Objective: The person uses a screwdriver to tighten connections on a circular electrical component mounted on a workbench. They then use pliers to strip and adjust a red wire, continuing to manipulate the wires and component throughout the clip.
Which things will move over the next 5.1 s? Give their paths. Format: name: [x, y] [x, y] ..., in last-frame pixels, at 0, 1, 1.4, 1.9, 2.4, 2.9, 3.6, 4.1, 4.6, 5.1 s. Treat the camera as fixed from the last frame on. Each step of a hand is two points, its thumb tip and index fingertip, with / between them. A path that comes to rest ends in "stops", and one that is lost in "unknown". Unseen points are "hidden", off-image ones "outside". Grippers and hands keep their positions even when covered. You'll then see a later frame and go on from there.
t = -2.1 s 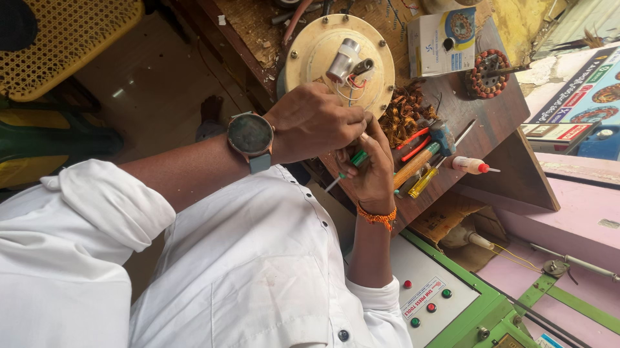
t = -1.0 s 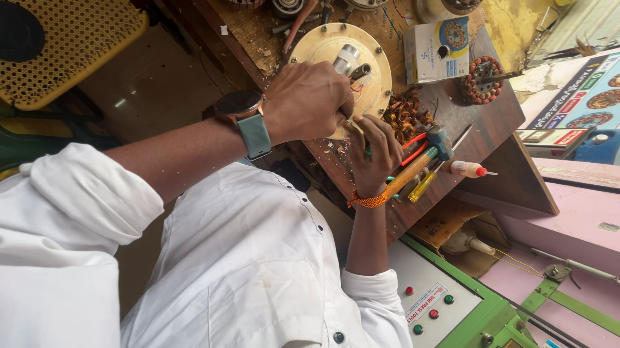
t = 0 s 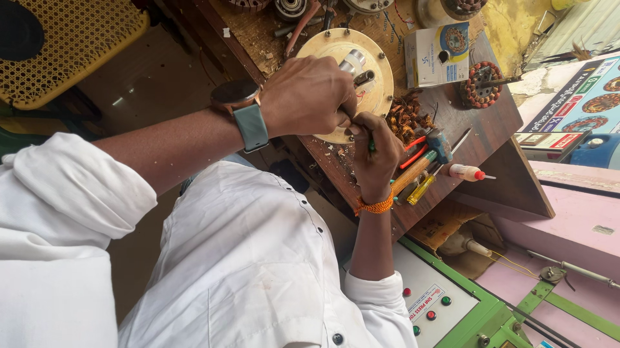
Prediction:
green-handled screwdriver: [372, 145] [379, 140] [368, 126] [368, 120] [379, 126] [379, 122] [397, 143] [392, 116] [393, 113] [393, 108]
left hand: [340, 117]/[348, 115] [341, 95]/[364, 73] [345, 89]/[363, 68] [347, 85]/[362, 69] [347, 78]/[363, 71] [352, 79]/[363, 67] [357, 98]/[338, 78] [357, 88]/[341, 73] [357, 85]/[350, 64] [352, 81]/[354, 58]
right hand: [354, 121]/[353, 121] [379, 149]/[382, 142] [369, 130]/[372, 126] [371, 126]/[375, 124] [369, 125]/[384, 113] [385, 119]/[392, 102] [376, 125]/[378, 122] [370, 98]/[374, 93] [361, 100]/[421, 75] [358, 91]/[418, 71]

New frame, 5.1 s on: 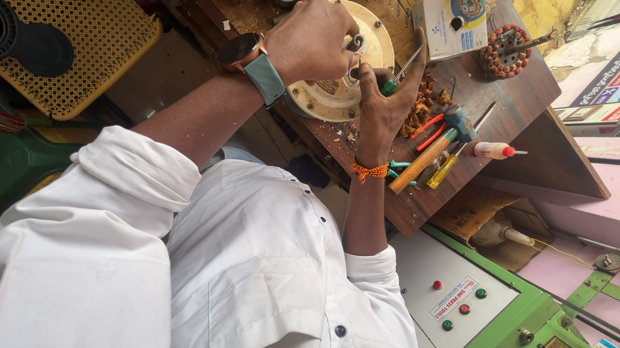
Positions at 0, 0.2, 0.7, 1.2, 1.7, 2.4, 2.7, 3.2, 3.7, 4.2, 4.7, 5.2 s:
green-handled screwdriver: [395, 80] [392, 75] [393, 74] [385, 118] [445, 124] [383, 95] [381, 95] [391, 96] [385, 95] [388, 91] [388, 94] [385, 100]
left hand: [348, 55]/[350, 31] [351, 58]/[358, 33] [348, 65]/[359, 34] [332, 64]/[348, 47] [337, 58]/[347, 43] [336, 63]/[347, 47] [335, 62]/[347, 46] [334, 63]/[346, 46] [335, 63]/[347, 47] [338, 62]/[347, 49] [333, 67]/[343, 50] [338, 70]/[348, 54]
right hand: [357, 67]/[420, 37] [355, 61]/[417, 31] [357, 67]/[403, 28] [373, 133]/[398, 108] [452, 124]/[464, 111] [391, 97]/[403, 105] [393, 97]/[400, 105] [389, 95]/[428, 87] [390, 90]/[418, 85] [399, 85]/[421, 82] [387, 95]/[421, 82] [392, 94]/[421, 88]

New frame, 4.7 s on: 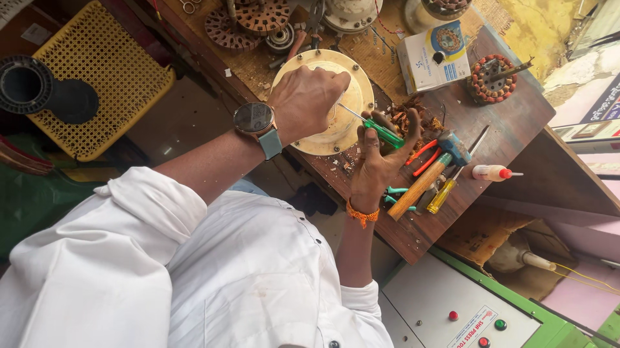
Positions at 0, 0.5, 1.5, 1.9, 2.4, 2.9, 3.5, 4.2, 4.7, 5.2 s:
green-handled screwdriver: [373, 127] [371, 131] [366, 131] [361, 128] [355, 126] [368, 126] hidden hidden [342, 94] [342, 94]
long red twin wire: hidden hidden outside outside outside outside hidden hidden hidden [175, 71]
left hand: [320, 105]/[327, 90] [325, 107]/[333, 93] [320, 105]/[328, 94] [320, 103]/[329, 85] [313, 100]/[326, 81] [315, 98]/[325, 79] [307, 114]/[327, 65] [211, 62]/[230, 66] [194, 64]/[191, 62] [207, 108]/[208, 117]
right hand: [371, 128]/[404, 113] [377, 126]/[405, 119] [371, 131]/[384, 129] [366, 128]/[375, 126] [353, 126]/[368, 124] [365, 122]/[395, 110] [359, 134]/[355, 124] [331, 168]/[328, 163] [284, 198]/[287, 196] [252, 199]/[257, 195]

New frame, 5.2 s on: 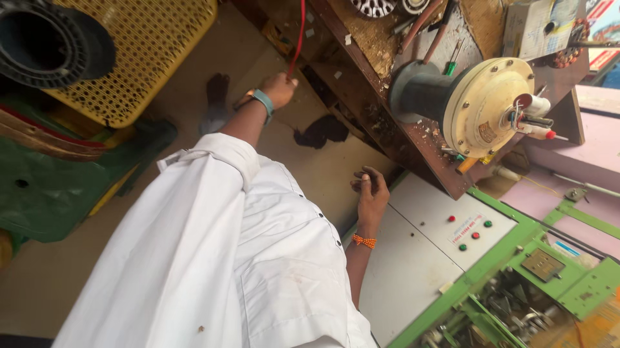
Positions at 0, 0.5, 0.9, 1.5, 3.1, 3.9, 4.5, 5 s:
long red twin wire: [298, 43] [347, 137] [351, 192] [345, 248] [423, 211] [496, 203] [507, 225] [524, 217]
left hand: [309, 77]/[300, 83] [344, 74]/[347, 84] [263, 30]/[271, 46] [266, 79]/[264, 36] [532, 243]/[549, 237] unknown
right hand: [361, 173]/[359, 166] [417, 184]/[421, 150] [439, 257]/[442, 257] [438, 263]/[440, 253] [491, 246]/[482, 241] [532, 196]/[529, 189] [544, 210]/[541, 204] [528, 186]/[524, 179]

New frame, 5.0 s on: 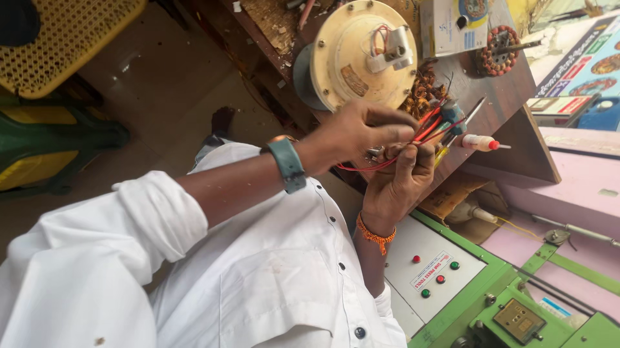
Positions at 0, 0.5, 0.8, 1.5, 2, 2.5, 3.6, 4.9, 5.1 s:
long red twin wire: [380, 166] [365, 163] [368, 175] [371, 178] [372, 174] [372, 176] [350, 157] [345, 165] [346, 167]
left hand: [403, 128]/[408, 121] [330, 69]/[334, 73] [350, 74]/[348, 78] [351, 79]/[349, 83] [350, 79]/[347, 83] [349, 81]/[346, 82] [361, 85]/[354, 78] stops
right hand: [415, 154]/[415, 149] [459, 149]/[451, 141] [461, 169]/[454, 159] [465, 181]/[458, 171] [465, 176]/[457, 169] [465, 177]/[456, 171] [410, 107]/[413, 97] [388, 110]/[390, 104] [394, 112]/[398, 105]

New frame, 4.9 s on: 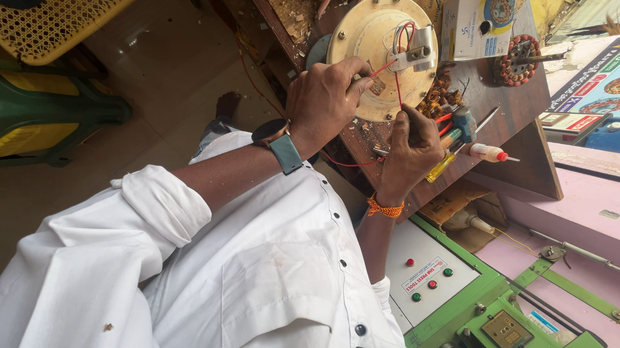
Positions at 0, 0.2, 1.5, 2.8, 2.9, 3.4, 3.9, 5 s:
long red twin wire: [353, 164] [353, 167] [363, 234] [356, 265] [357, 260] [384, 234] [370, 240] [378, 238]
teal-handled needle-nose pliers: [382, 153] [382, 153] [382, 153] [371, 132] [374, 137] [489, 33] [480, 33] [452, 31]
left hand: [373, 83]/[365, 76] [377, 84]/[368, 78] [402, 179]/[400, 174] [396, 148]/[400, 141] [400, 153]/[408, 142] [495, 58]/[475, 58] [471, 30]/[454, 41] [495, 326]/[520, 287]
right hand: [402, 112]/[404, 106] [408, 115]/[413, 108] [423, 265]/[420, 260] [410, 304]/[406, 300] [415, 300]/[411, 296] [454, 268]/[447, 264] [438, 277]/[429, 271] [445, 273]/[438, 268]

